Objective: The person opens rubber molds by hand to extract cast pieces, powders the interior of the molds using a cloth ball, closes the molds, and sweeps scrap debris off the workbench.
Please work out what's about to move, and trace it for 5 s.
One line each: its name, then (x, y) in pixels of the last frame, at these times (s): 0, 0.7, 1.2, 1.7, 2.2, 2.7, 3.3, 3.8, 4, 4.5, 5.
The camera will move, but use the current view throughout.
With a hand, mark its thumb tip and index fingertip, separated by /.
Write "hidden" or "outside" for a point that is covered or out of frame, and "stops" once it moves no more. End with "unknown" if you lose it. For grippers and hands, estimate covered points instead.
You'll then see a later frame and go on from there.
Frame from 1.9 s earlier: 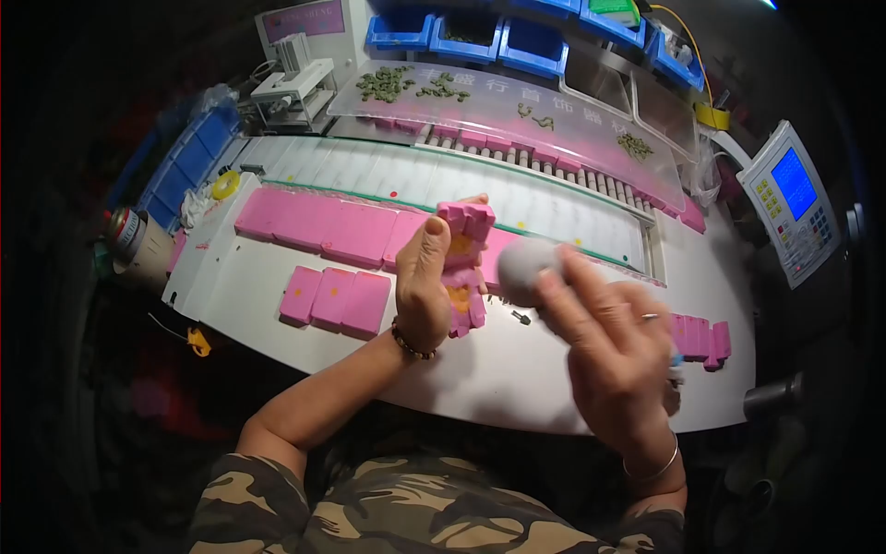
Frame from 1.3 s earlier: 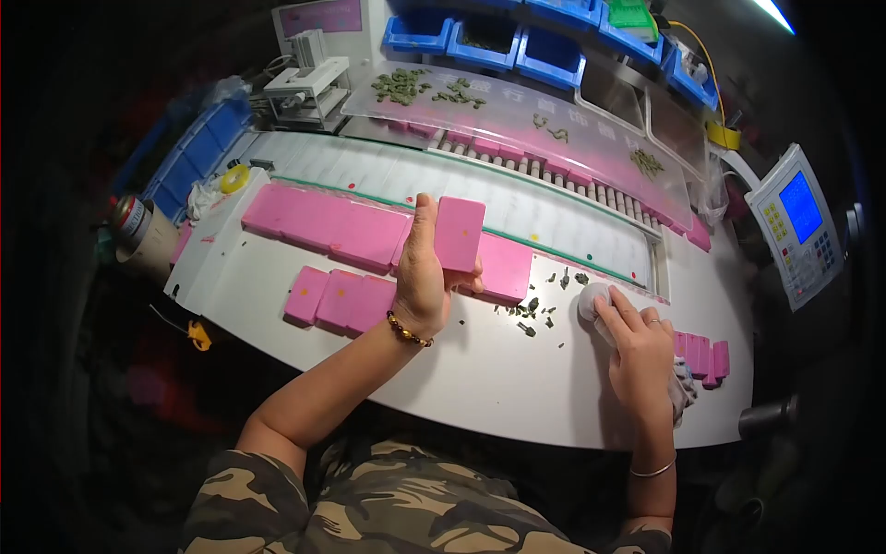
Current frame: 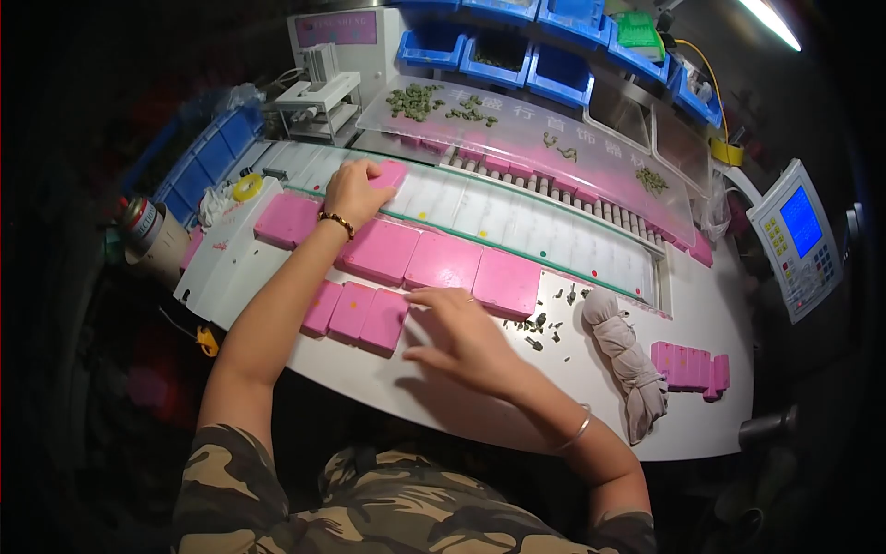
pink rubber mold: (388, 176) (367, 143) (367, 143) (367, 143) (367, 143) (367, 143) (367, 143) hidden hidden hidden hidden
pink rubber mold: (383, 320) (547, 259) (550, 273) (562, 270) (556, 261) (553, 279) (507, 302) (497, 283) (509, 318) (509, 327) (513, 331)
small green cast piece: hidden hidden hidden (564, 279) (572, 267) (546, 276) (512, 288) (524, 297) (569, 272) (542, 272) (546, 279)
left hand: (393, 191)/(375, 176) (524, 243)/(549, 263) (546, 318)/(562, 254) (548, 299)/(545, 242) (544, 286)/(536, 233) (562, 317)/(551, 261) (520, 249)/(523, 270) (496, 224)/(506, 253) (531, 249)/(544, 283) (541, 278)/(544, 288) (541, 291)/(544, 292)
right hand: (412, 354)/(412, 295) (532, 305)/(574, 227) (536, 299)/(563, 255) (573, 273)/(582, 242) (593, 269)/(594, 237) (581, 275)/(579, 242) (504, 320)/(537, 250) (537, 304)/(545, 297) (571, 286)/(582, 285) (550, 301)/(559, 299) (540, 307)/(553, 307)

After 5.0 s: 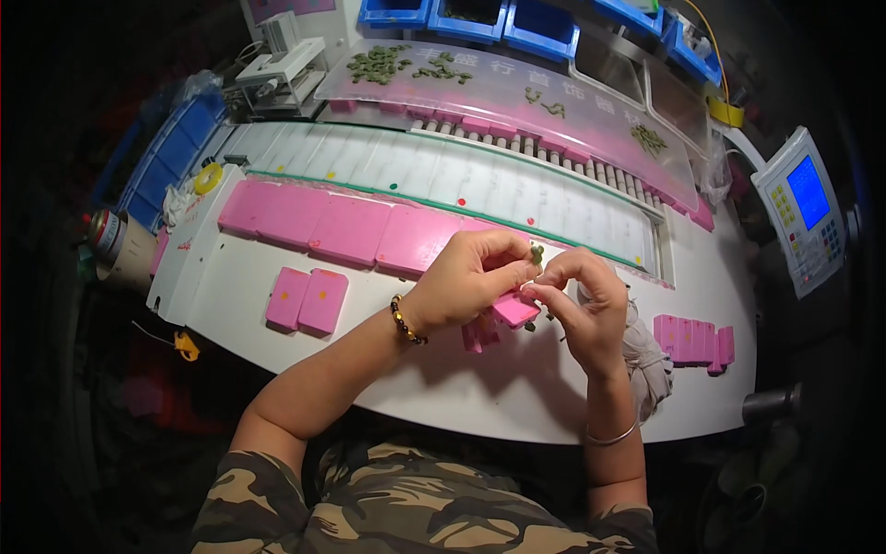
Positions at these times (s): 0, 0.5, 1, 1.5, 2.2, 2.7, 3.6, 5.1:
pink rubber mold: (498, 319) (495, 310) (488, 306) (489, 297) (541, 290) (484, 295) (478, 304) (486, 269)
grey cloth powder ball: (642, 355) (642, 355) (642, 355) (642, 355) (642, 355) (642, 355) (567, 289) (612, 311)
left hand: (530, 269)/(534, 269) (527, 253)/(529, 253) (519, 241)/(525, 246) (507, 229)/(518, 239) (538, 248)/(565, 259) (468, 221)/(529, 277) (467, 245)/(504, 270) (459, 250)/(487, 250)
right hand: (529, 288)/(544, 287) (545, 271)/(537, 269) (660, 154)/(665, 162) (671, 134)/(670, 139) (553, 337)/(546, 305) (571, 358)/(556, 327) (605, 347)/(584, 299) (589, 326)/(597, 274)

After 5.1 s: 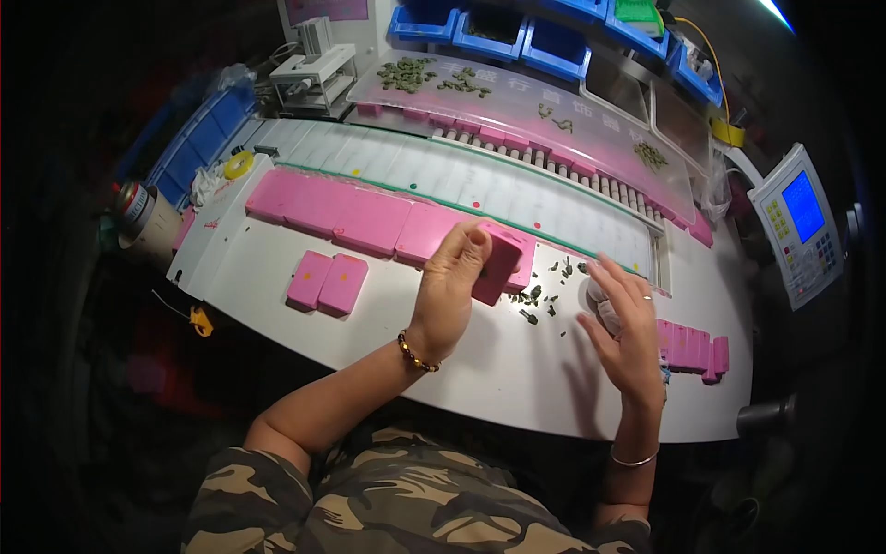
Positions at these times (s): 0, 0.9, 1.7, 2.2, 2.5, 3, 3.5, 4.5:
pink rubber mold: (496, 262) (526, 336) (416, 213) (416, 213) (426, 211) (441, 211) (433, 203) (323, 123)
grey cloth powder ball: (609, 307) (634, 341) stops
left hand: (474, 237)/(498, 241) (493, 376)/(519, 318) (352, 276)/(328, 262) (405, 265)/(401, 220) (423, 247)/(418, 218) (424, 247)/(417, 222) (415, 237)/(410, 215) (360, 192)/(332, 181)
right hand: (587, 317)/(595, 268) (540, 334)/(545, 292) (535, 281)/(541, 252) (773, 282)/(786, 274) (786, 303)/(794, 294) (792, 299)/(796, 291) (799, 294)/(804, 282) (797, 301)/(800, 289)

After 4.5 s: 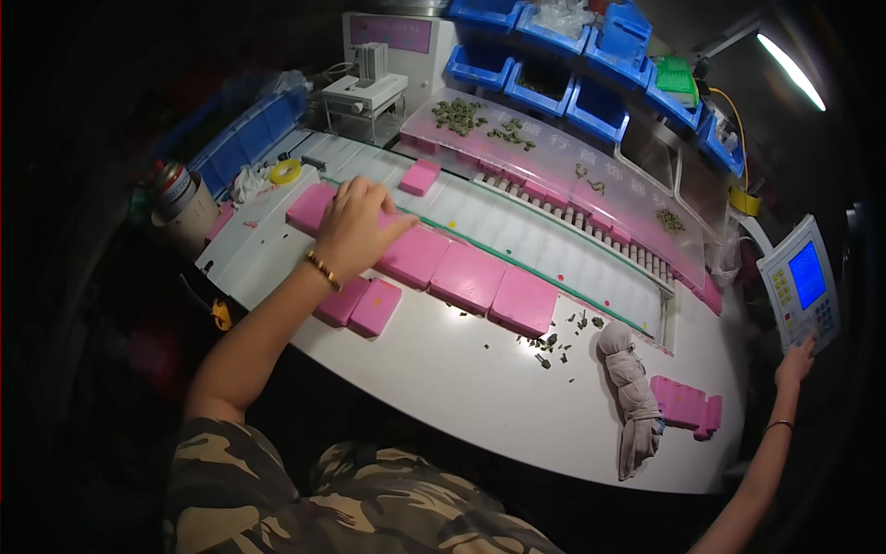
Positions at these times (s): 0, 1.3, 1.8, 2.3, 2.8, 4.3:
pink rubber mold: (375, 306) (556, 297) (564, 290) (520, 320) (519, 329) (512, 343)
small green cast piece: hidden hidden (578, 289) (533, 299) (536, 302) (548, 278)
left hand: (410, 225)/(384, 209) (559, 325)/(585, 261) (563, 312)/(557, 266) (538, 257)/(549, 286) (526, 263)/(532, 291) (549, 291)/(549, 293)
right hand: (791, 364)/(796, 353) (554, 313)/(575, 276) (597, 286)/(596, 260) (522, 328)/(559, 262) (545, 314)/(550, 294) (564, 309)/(556, 313)

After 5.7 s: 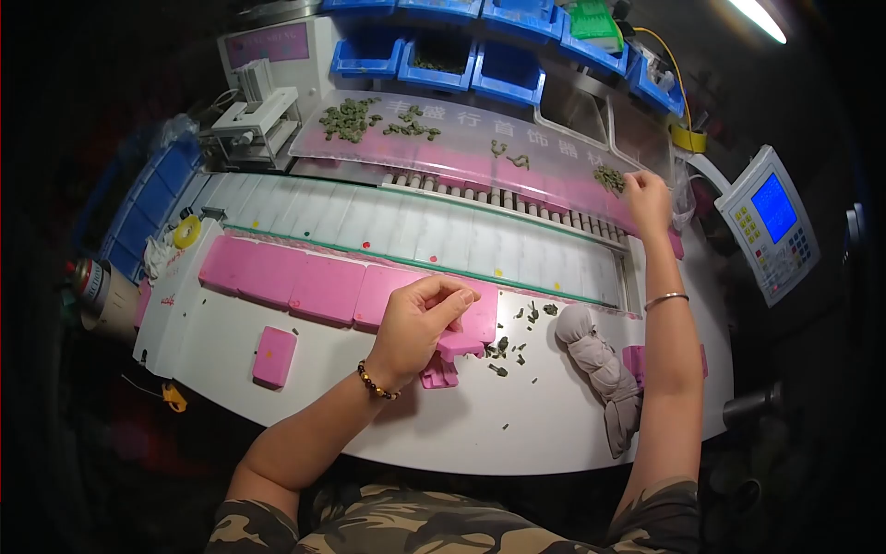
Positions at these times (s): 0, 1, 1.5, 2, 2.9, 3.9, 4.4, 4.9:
pink rubber mold: (448, 357) (532, 381) (457, 362) (477, 375) (416, 391) (486, 376) (487, 328) (328, 199)
grey cloth powder ball: (604, 370) (604, 370) (584, 341) (628, 297) (560, 336) (586, 400) stops
left hand: (466, 294)/(474, 298) (512, 314)/(540, 327) (442, 279)/(491, 317) (461, 295)/(503, 317) (397, 304)/(443, 301) (480, 341)/(487, 317) (492, 333)/(477, 295) (335, 204)/(321, 190)
right hand: (627, 175)/(630, 179) (532, 380)/(517, 358) (577, 371)/(577, 330) (618, 365)/(623, 322) (552, 406)/(528, 370) (495, 362)/(505, 325) (503, 312)/(509, 296) (503, 315)/(509, 285)

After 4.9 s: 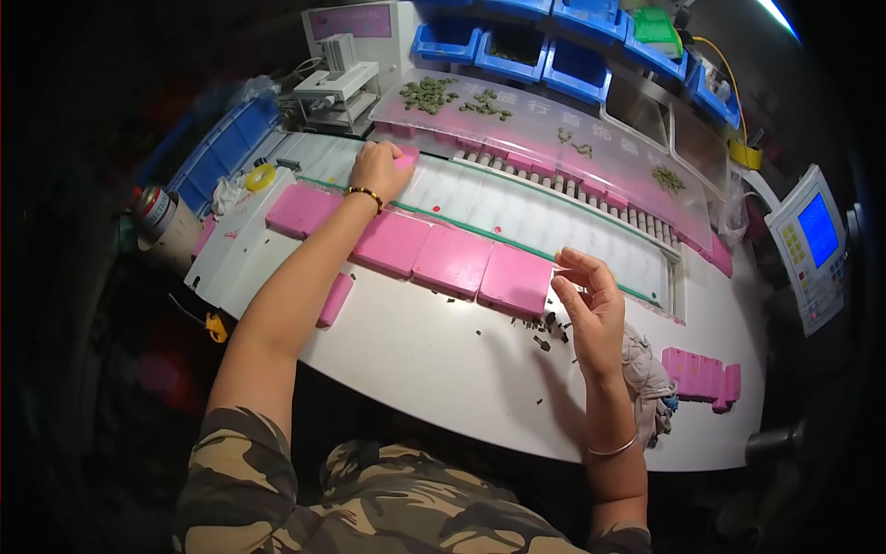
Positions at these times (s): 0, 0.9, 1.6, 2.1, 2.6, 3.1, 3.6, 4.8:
pink rubber mold: (403, 159) (353, 151) (353, 151) (353, 151) (353, 151) (353, 151) (353, 151) hidden
pink rubber mold: (335, 299) (493, 291) (555, 251) (493, 277) (510, 308) (496, 282) (507, 319) (512, 316)
small green cast piece: hidden hidden (539, 253) (491, 262) (517, 294) (548, 277) (546, 263) (547, 267)
left hand: (408, 169)/(396, 156) (480, 330)/(494, 254) (545, 262)/(542, 225) (493, 221)/(504, 241) (513, 258)/(516, 263) (497, 217)/(506, 244) (542, 269)/(545, 280) (539, 276)/(544, 274)
right hand: (554, 280)/(563, 255) (496, 330)/(517, 268) (589, 266)/(600, 231) (510, 317)/(510, 282) (525, 298)/(538, 269) (560, 290)/(573, 280) (546, 299)/(554, 292) (548, 290)/(545, 294)

